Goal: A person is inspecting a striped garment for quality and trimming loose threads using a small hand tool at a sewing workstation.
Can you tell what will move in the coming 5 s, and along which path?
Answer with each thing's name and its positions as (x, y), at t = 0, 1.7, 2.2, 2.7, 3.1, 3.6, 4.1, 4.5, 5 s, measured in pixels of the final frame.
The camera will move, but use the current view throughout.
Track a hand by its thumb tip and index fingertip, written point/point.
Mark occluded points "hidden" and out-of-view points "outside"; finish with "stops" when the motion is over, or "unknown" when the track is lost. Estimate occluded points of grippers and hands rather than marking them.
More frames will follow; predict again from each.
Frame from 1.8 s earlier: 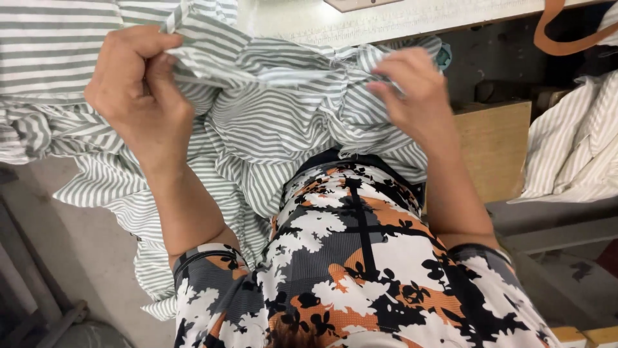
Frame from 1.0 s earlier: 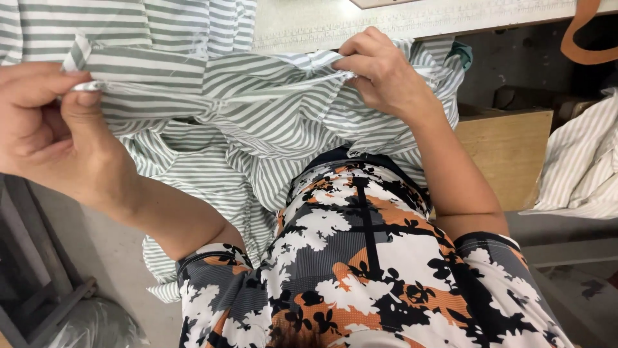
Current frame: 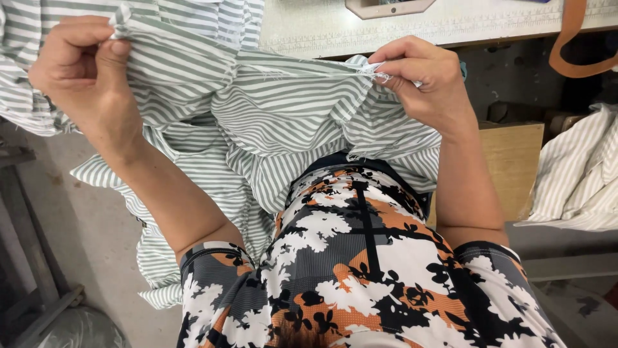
green and white striped garment: (285, 114) (312, 84) (308, 47) (310, 44) (330, 59) (334, 67) (330, 68) (321, 78) (315, 85)
blue thread snips: hidden outside outside outside outside outside outside (379, 45) (372, 50)
right hand: (375, 73)/(373, 76) (424, 41)/(420, 44) (360, 4)/outside outside/(347, 3) (345, 13)/(344, 15) outside outside (366, 51)/(378, 46) (361, 53)/(375, 52)

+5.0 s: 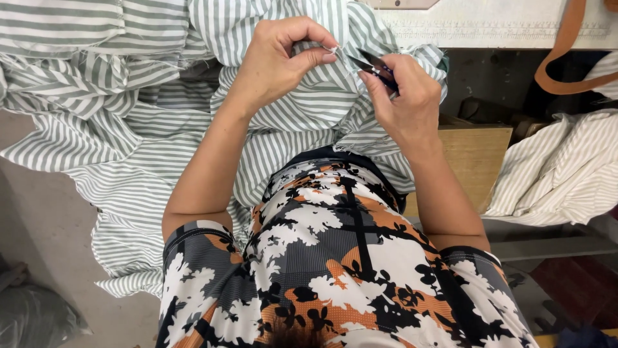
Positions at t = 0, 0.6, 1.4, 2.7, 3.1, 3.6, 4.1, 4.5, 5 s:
blue thread snips: (379, 71) (372, 74) (363, 71) (355, 70) (359, 69) (355, 70) stops
left hand: (337, 55)/(336, 48) (341, 65)/(334, 54) (342, 74)/(340, 69) (333, 78)/(344, 60) (336, 81)/(343, 48) stops
right hand: (366, 70)/(380, 71) (354, 74)/(377, 71) (352, 69)/(374, 68) (356, 69)/(367, 66) (355, 69)/(370, 70) (350, 71)/(366, 68) (351, 72)/(365, 67) (350, 72)/(365, 66) (351, 70)/(361, 65)

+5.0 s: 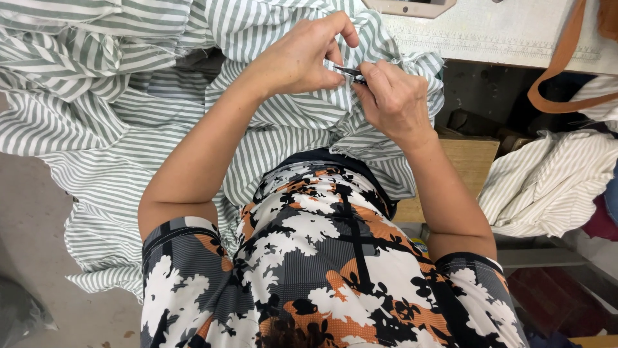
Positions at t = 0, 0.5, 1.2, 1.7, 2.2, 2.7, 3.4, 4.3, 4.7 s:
blue thread snips: (355, 73) (352, 74) (351, 75) (352, 76) (346, 72) (343, 72) (347, 74) (336, 72) (336, 71)
left hand: (338, 84)/(350, 49) (337, 82)/(351, 49) (338, 90)/(353, 34) (339, 87)/(352, 32) (341, 84)/(354, 29) (343, 83)/(354, 29) (332, 97)/(335, 35) (326, 83)/(339, 33) (332, 84)/(344, 29)
right hand: (355, 75)/(365, 71) (361, 74)/(364, 74) (354, 77)/(363, 74) (352, 78)/(362, 75) (359, 75)/(355, 65) (361, 74)/(355, 62) (353, 74)/(356, 68) (338, 75)/(345, 57) (343, 73)/(348, 56)

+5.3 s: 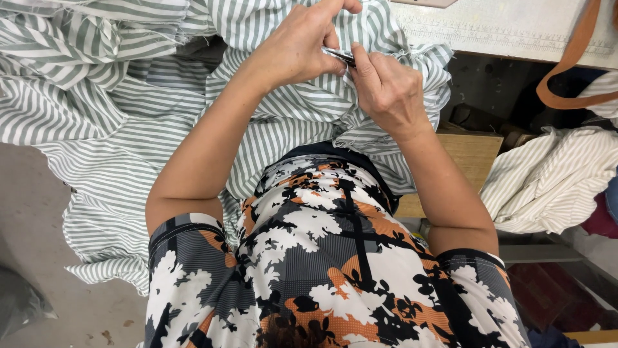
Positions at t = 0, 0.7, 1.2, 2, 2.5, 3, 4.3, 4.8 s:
green and white striped garment: (314, 101) (323, 97) (333, 85) (329, 101) (325, 98) (328, 95) (332, 89) (330, 84)
blue thread snips: (346, 59) (452, 19) (488, 28) (546, 41) stops
left hand: (342, 74)/(357, 15) (343, 73)/(349, 20) outside (337, 69)/(337, 41) (335, 71)/(330, 51) (326, 58)/(326, 52) (308, 43)/(314, 41) (327, 48)/(329, 53)
right hand: (355, 63)/(357, 44) (448, 25)/(459, 12) unknown

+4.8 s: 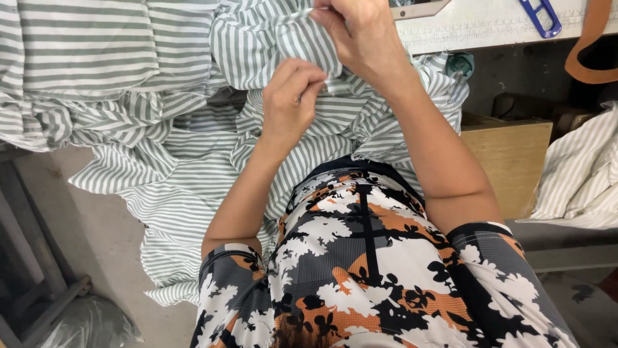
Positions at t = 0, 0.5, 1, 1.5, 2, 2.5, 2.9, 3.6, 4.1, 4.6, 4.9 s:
green and white striped garment: (328, 104) (333, 88) (345, 103) (328, 102) (313, 107) (316, 117) (324, 115) (310, 107) (308, 99) stops
left hand: (321, 74)/(323, 78) (314, 27)/(315, 28) (321, 35)/(329, 43) (275, 44)/(276, 47) (273, 69)/(276, 78) (292, 85)/(303, 93) (304, 88)/(307, 93) (264, 55)/(265, 72) (231, 40)/(225, 48) (222, 42)/(217, 44) (219, 40)/(211, 44)
right hand: (316, 10)/(325, 13) (405, 52)/(404, 55) (398, 109)/(413, 95) (391, 71)/(400, 57) (322, 49)/(328, 55) (326, 66)/(319, 68) (324, 62)/(333, 72) (350, 67)/(356, 62) (362, 62)/(377, 69) (367, 71)/(374, 76) (369, 69)/(374, 72)

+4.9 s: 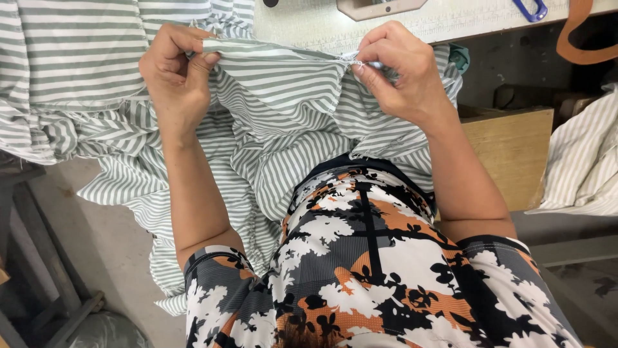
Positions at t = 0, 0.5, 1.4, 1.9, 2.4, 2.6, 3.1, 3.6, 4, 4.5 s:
green and white striped garment: (299, 102) (291, 117) (315, 110) (312, 107) (315, 91) (323, 92) (328, 86) (332, 86) (315, 83) (310, 85)
left hand: (210, 48)/(202, 52) (195, 59)/(191, 78) (245, 51)/(250, 65) (265, 66)/(283, 76) (287, 24)/(294, 33) (285, 32)/(296, 29) (305, 40)/(305, 34) (314, 46)/(297, 29) (258, 7)/outside outside
right hand: (356, 64)/(361, 67) (368, 80)/(375, 86) (397, 91)/(397, 90) (410, 83)/(405, 78) (386, 75)/(386, 75) (389, 79)/(389, 78) (391, 81)/(390, 80) (392, 83)/(392, 81) (394, 81)/(394, 78) (397, 74)/(396, 72)

